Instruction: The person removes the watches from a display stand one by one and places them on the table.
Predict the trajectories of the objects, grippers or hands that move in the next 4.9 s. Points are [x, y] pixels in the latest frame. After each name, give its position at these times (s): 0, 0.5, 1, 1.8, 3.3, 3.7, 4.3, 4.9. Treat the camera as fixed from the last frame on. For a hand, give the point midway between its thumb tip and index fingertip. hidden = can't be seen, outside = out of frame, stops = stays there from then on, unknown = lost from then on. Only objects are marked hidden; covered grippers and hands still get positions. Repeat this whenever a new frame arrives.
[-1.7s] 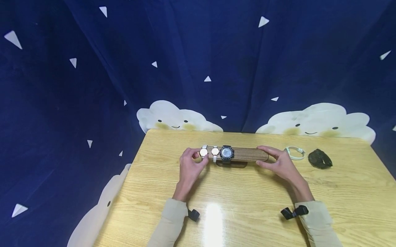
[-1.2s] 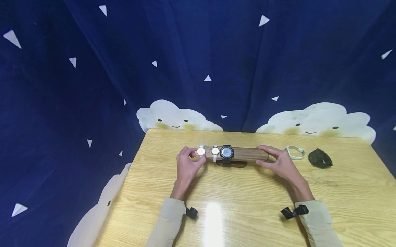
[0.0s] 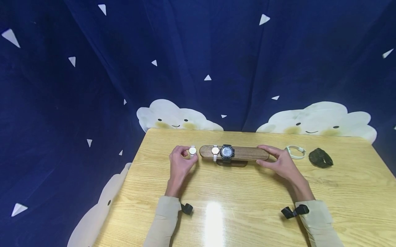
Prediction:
white-strap watch with larger round face: [192, 151] [193, 154] [188, 155] [185, 155] [178, 156] stops
left hand: [195, 152] [195, 156] [189, 156] [186, 156] [208, 151] [214, 152] stops

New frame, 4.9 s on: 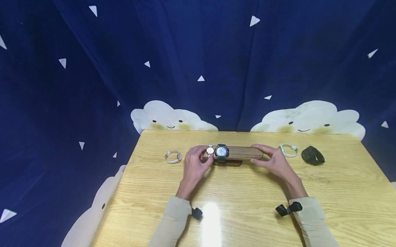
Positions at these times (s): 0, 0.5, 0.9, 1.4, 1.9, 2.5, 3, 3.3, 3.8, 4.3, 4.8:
white-strap watch with small rose-gold face: [210, 150] [209, 151] [208, 151] [206, 151] [204, 152] [202, 151] [200, 150] [197, 149] [194, 149] [188, 149] [181, 149]
left hand: [212, 151] [211, 152] [210, 151] [208, 151] [207, 152] [204, 151] [201, 151] [199, 150] [196, 150] [190, 150] [183, 150]

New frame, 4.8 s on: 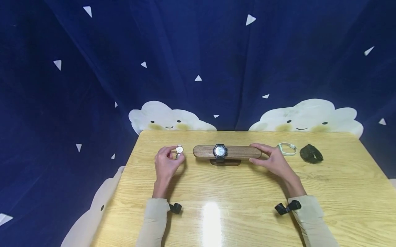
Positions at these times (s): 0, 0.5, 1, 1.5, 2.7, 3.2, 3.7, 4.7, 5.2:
white-strap watch with small rose-gold face: [179, 150] [172, 150] [164, 151] [156, 155] [157, 158] [157, 159] [156, 160] stops
left hand: [181, 150] [174, 151] [167, 152] [159, 155] [159, 157] [159, 159] [169, 149] [212, 151] [220, 152]

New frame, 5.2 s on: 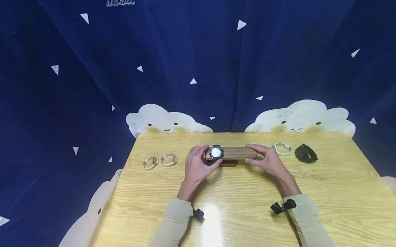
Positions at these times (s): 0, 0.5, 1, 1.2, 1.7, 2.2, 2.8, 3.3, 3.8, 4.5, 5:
black digital sports watch: [216, 152] [216, 153] [215, 152] [213, 153] [212, 153] [207, 152] [202, 151] [195, 150] [190, 149] [185, 147] [183, 145]
left hand: [216, 153] [218, 154] [217, 154] [215, 154] [214, 153] [209, 153] [203, 152] [197, 151] [192, 150] [187, 148] [185, 145]

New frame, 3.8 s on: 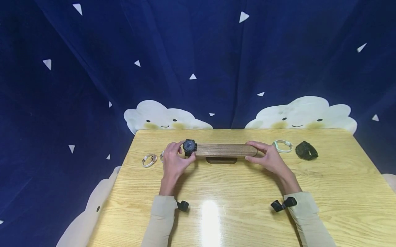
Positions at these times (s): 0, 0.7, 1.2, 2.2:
black digital sports watch: [189, 146] [184, 144] [182, 142] [187, 142]
left hand: [192, 147] [186, 145] [185, 142] [188, 144]

